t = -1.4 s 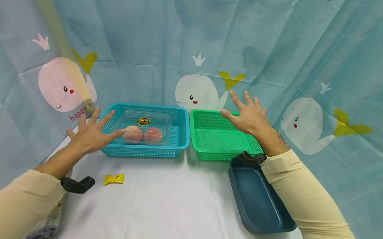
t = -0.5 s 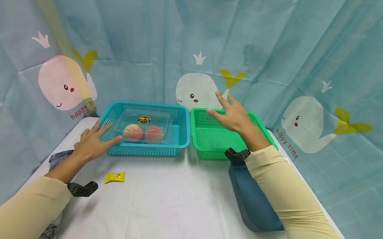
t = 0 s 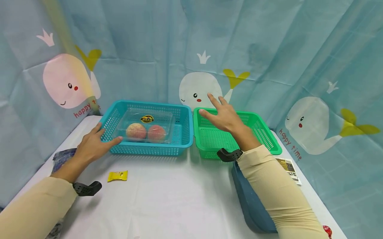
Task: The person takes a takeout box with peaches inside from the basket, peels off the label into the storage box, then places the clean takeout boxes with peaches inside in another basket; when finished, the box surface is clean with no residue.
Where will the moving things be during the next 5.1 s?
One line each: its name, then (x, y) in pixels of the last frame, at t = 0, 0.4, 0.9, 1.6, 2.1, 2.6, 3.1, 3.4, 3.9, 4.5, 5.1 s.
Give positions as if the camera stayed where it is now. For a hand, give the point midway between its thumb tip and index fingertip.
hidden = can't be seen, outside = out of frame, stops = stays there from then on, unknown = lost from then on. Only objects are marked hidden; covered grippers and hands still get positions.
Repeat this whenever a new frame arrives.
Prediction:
clear plastic takeout box with two peaches: (147, 127) (147, 127) (147, 127) (147, 127) (146, 127) (145, 126) (148, 123) (151, 123) (161, 131) (169, 159) (179, 179)
black and gold label sticker: (147, 119) (147, 119) (147, 119) (147, 119) (147, 119) (145, 117) (149, 112) (153, 112) (164, 119) (173, 146) (182, 167)
right hand: (201, 102) (188, 101) (173, 107) (163, 116) (160, 120) (158, 118) (165, 113) (172, 113) (189, 120) (201, 149) (208, 170)

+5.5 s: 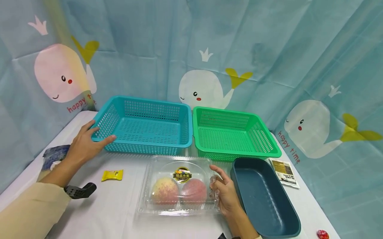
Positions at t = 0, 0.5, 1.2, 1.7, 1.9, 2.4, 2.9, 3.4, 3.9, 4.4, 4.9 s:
left hand: (98, 132) (106, 133) (127, 153) (139, 160) (143, 163) (149, 168) (152, 173) (152, 176) stops
right hand: (207, 177) (207, 178) (207, 178) (207, 178) (207, 178) (207, 179) (207, 178) (212, 174) (215, 162) (188, 162) (180, 167)

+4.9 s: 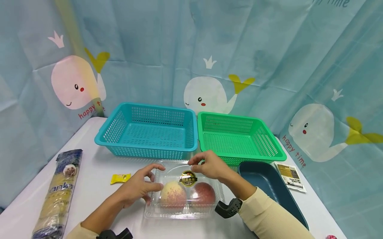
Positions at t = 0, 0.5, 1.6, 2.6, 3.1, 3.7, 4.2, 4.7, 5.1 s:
black and gold label sticker: (189, 179) (188, 179) (217, 166) (256, 178) (257, 189) (255, 193) stops
right hand: (186, 169) (186, 175) (215, 161) (255, 173) (254, 185) (253, 190) (254, 182) (259, 171) (270, 157)

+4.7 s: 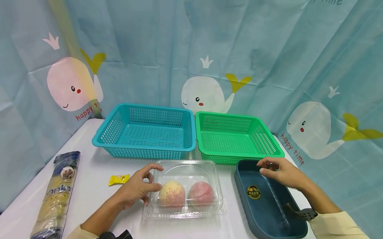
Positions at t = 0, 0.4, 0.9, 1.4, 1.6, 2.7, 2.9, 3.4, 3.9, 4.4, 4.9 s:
clear plastic takeout box with two peaches: (184, 189) (184, 190) (185, 189) (185, 189) (185, 189) (193, 174) (199, 164) (224, 139) (238, 129) (241, 129) (242, 134)
left hand: (158, 181) (158, 180) (158, 180) (158, 181) (157, 182) (156, 166) (163, 153) (189, 128) (211, 117) (219, 120) (221, 124)
right hand: (257, 170) (268, 155) (277, 143) (277, 144) (276, 148) (271, 153) stops

